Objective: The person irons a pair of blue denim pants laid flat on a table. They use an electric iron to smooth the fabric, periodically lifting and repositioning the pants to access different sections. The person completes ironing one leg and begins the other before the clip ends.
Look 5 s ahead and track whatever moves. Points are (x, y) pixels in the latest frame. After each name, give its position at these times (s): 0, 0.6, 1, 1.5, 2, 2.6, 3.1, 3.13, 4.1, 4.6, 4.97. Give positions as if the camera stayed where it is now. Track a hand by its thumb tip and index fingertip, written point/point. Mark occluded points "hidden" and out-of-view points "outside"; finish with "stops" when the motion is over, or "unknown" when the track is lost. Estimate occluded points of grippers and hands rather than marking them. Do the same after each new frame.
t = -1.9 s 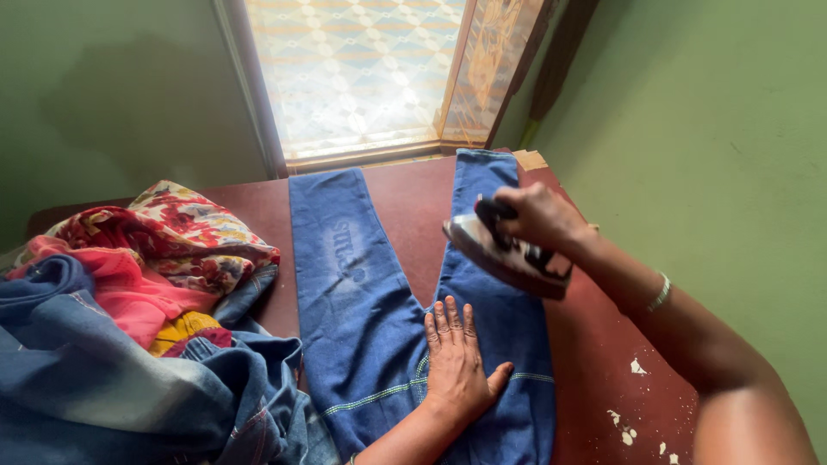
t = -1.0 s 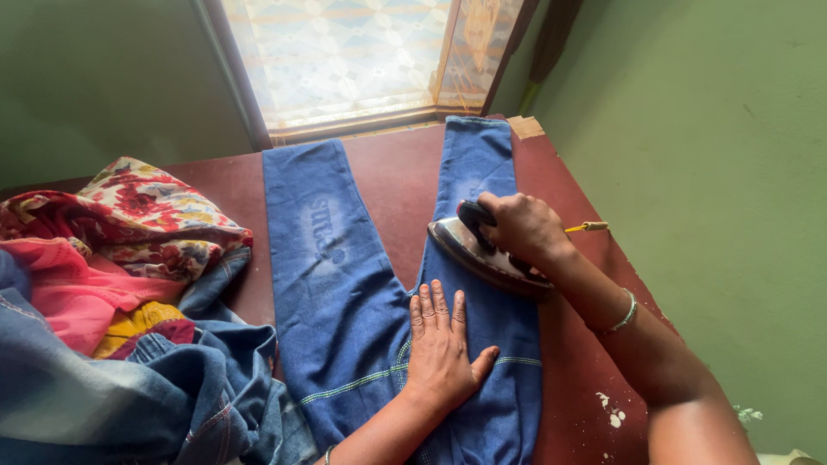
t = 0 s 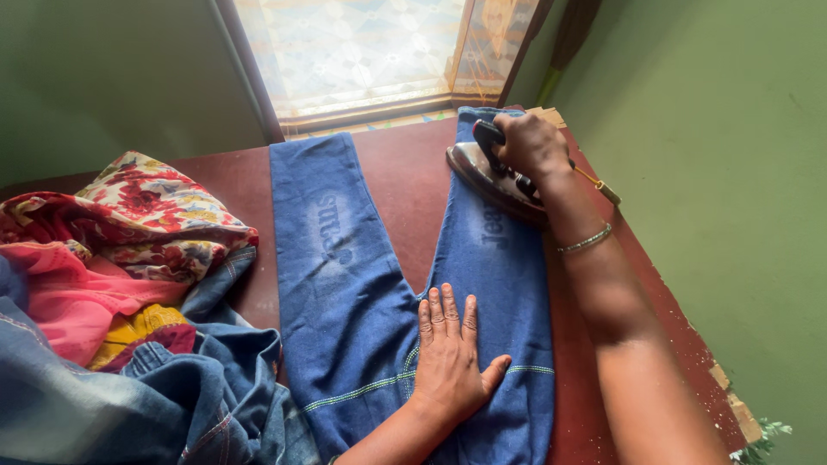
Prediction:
electric iron with black handle: (499, 176) (498, 137) (503, 142) (509, 147) (509, 151) (503, 150) (508, 146) (507, 145) (511, 145) (546, 194) (531, 275)
left hand: (508, 357)/(465, 296) (509, 355)/(466, 293) (510, 359)/(468, 296) (526, 288)/(497, 243) (528, 289)/(500, 234) (533, 296)/(502, 238) (533, 300)/(500, 241) (533, 300)/(500, 241) (532, 303)/(498, 242) (516, 271)/(482, 220) (472, 242)/(454, 208)
right hand: (495, 149)/(496, 128) (498, 109)/(498, 93) (503, 110)/(501, 102) (508, 121)/(500, 107) (506, 122)/(501, 110) (496, 123)/(499, 117) (510, 117)/(502, 105) (510, 117)/(502, 105) (514, 108)/(517, 104) (550, 158)/(559, 131) (515, 234)/(524, 203)

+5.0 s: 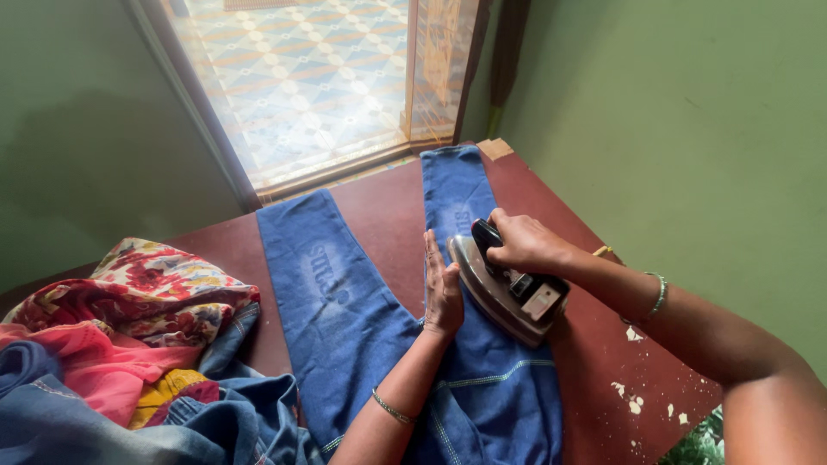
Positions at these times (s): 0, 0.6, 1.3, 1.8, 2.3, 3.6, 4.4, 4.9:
electric iron with black handle: (509, 284) (494, 273) (477, 219) (466, 195) (458, 187) (454, 172) (463, 173) (487, 189)
left hand: (451, 264)/(430, 235) (471, 279)/(445, 235) (482, 290)/(458, 240) (485, 300)/(462, 245) (484, 296)/(463, 251) (485, 298)/(466, 254) (488, 301)/(470, 254) (501, 310)/(484, 264)
right hand: (488, 250)/(491, 221) (478, 233)/(480, 234) (463, 178)/(466, 188) (454, 152)/(458, 163) (441, 153)/(448, 159) (441, 138)/(447, 138) (445, 135)/(456, 142) (471, 150)/(480, 159)

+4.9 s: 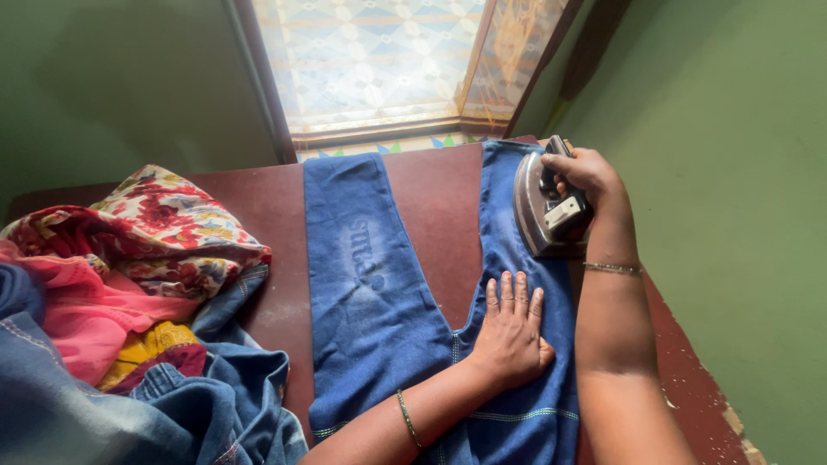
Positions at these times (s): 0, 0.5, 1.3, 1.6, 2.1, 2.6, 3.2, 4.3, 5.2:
electric iron with black handle: (550, 203) (562, 213) (568, 213) (557, 213) (558, 241) (403, 442) (387, 396) (377, 358) (365, 319)
left hand: (542, 341)/(533, 286) (476, 240)/(469, 244) (465, 234)/(430, 197) outside/(455, 396) (455, 439)/(463, 404) (476, 458)/(464, 459) (460, 463)/(454, 420) (460, 462)/(428, 408) (457, 462)/(434, 408)
right hand: (544, 156)/(551, 169) (559, 164)/(565, 180) (565, 165)/(567, 178) (558, 163)/(557, 174) (555, 202)/(543, 194) (386, 452)/(387, 407) (374, 381)/(398, 360) (354, 329)/(377, 314) (343, 282)/(363, 272)

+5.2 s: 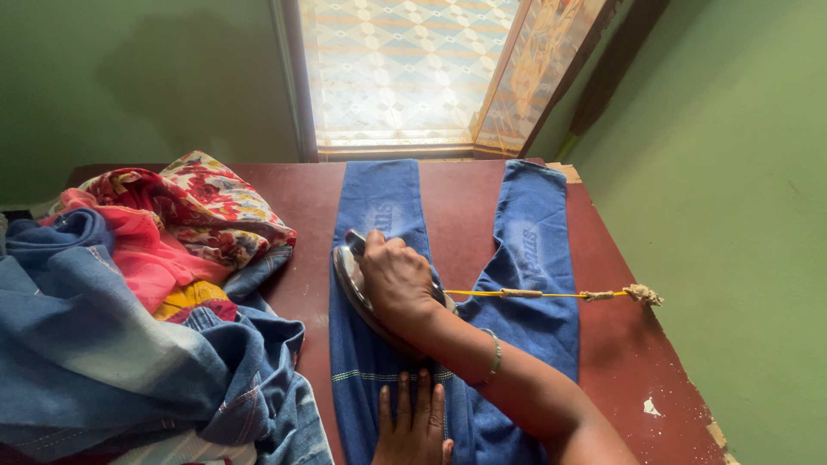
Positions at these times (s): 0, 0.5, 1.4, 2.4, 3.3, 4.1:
electric iron with black handle: (382, 292) (373, 264) (382, 244) (383, 217) (389, 199) (392, 198)
left hand: (453, 439)/(436, 385) (459, 437)/(441, 389) (439, 308)/(428, 316) (442, 317)/(407, 271) (444, 318)/(409, 271) (424, 252)/(411, 254)
right hand: (366, 256)/(384, 250) (350, 233)/(371, 224) (348, 223)/(374, 207) (354, 192)/(382, 187) (359, 171)/(386, 166) (361, 178)/(388, 165)

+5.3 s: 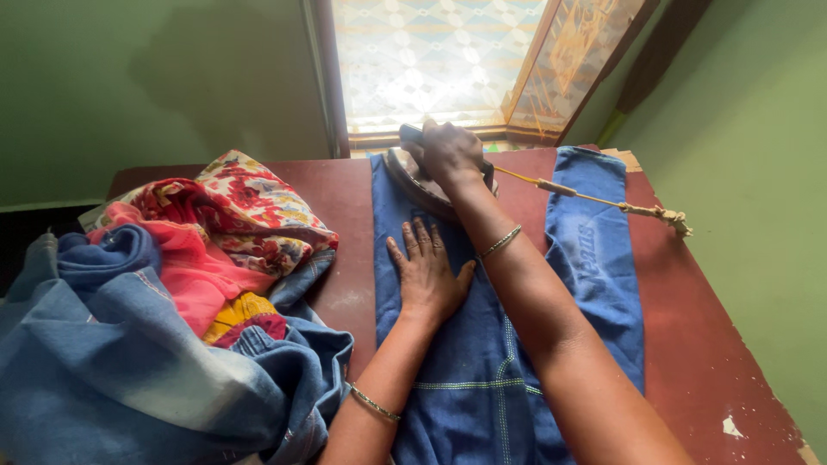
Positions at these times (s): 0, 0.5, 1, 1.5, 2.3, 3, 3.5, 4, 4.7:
electric iron with black handle: (435, 178) (430, 178) (433, 172) (430, 176) (430, 173) (429, 174) (426, 205) (414, 205) (403, 195)
blue denim pants with Jeans print: (504, 332) (504, 332) (504, 332) (504, 332) (504, 332) (504, 332) (507, 350) stops
left hand: (473, 264)/(427, 223) (473, 265)/(428, 224) (475, 265)/(431, 222) (476, 265)/(432, 223) (477, 265)/(432, 223) (472, 267)/(430, 228) (483, 306)/(438, 264) (488, 310)/(449, 264) (502, 316)/(453, 264)
right hand: (403, 146)/(430, 143) (397, 145)/(426, 143) (402, 139)/(426, 134) (398, 152)/(424, 142) (394, 149)/(423, 139) (398, 139)/(423, 136) (392, 177)/(422, 174) (380, 175)/(406, 168) (373, 159)/(395, 162)

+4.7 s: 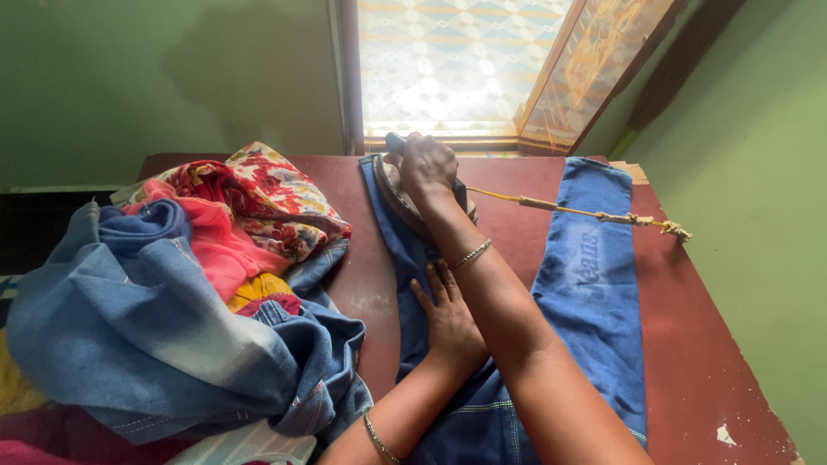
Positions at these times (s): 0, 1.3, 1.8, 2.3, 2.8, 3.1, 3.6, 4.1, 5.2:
electric iron with black handle: (416, 192) (412, 179) (412, 175) (399, 192) (408, 175) (413, 175) (413, 175) (420, 172) (424, 191)
left hand: (508, 313)/(463, 260) (504, 305)/(460, 260) (507, 307)/(463, 258) (506, 309)/(463, 258) (505, 304)/(460, 260) (504, 307)/(460, 260) (504, 312)/(465, 261) (508, 308)/(464, 260) (506, 314)/(500, 274)
right hand: (389, 157)/(409, 161) (378, 149)/(402, 143) (377, 145)/(410, 147) (360, 168)/(391, 156) (375, 147)/(400, 139) (379, 147)/(405, 138) (381, 147)/(406, 138) (389, 142)/(414, 138) (397, 161)/(425, 159)

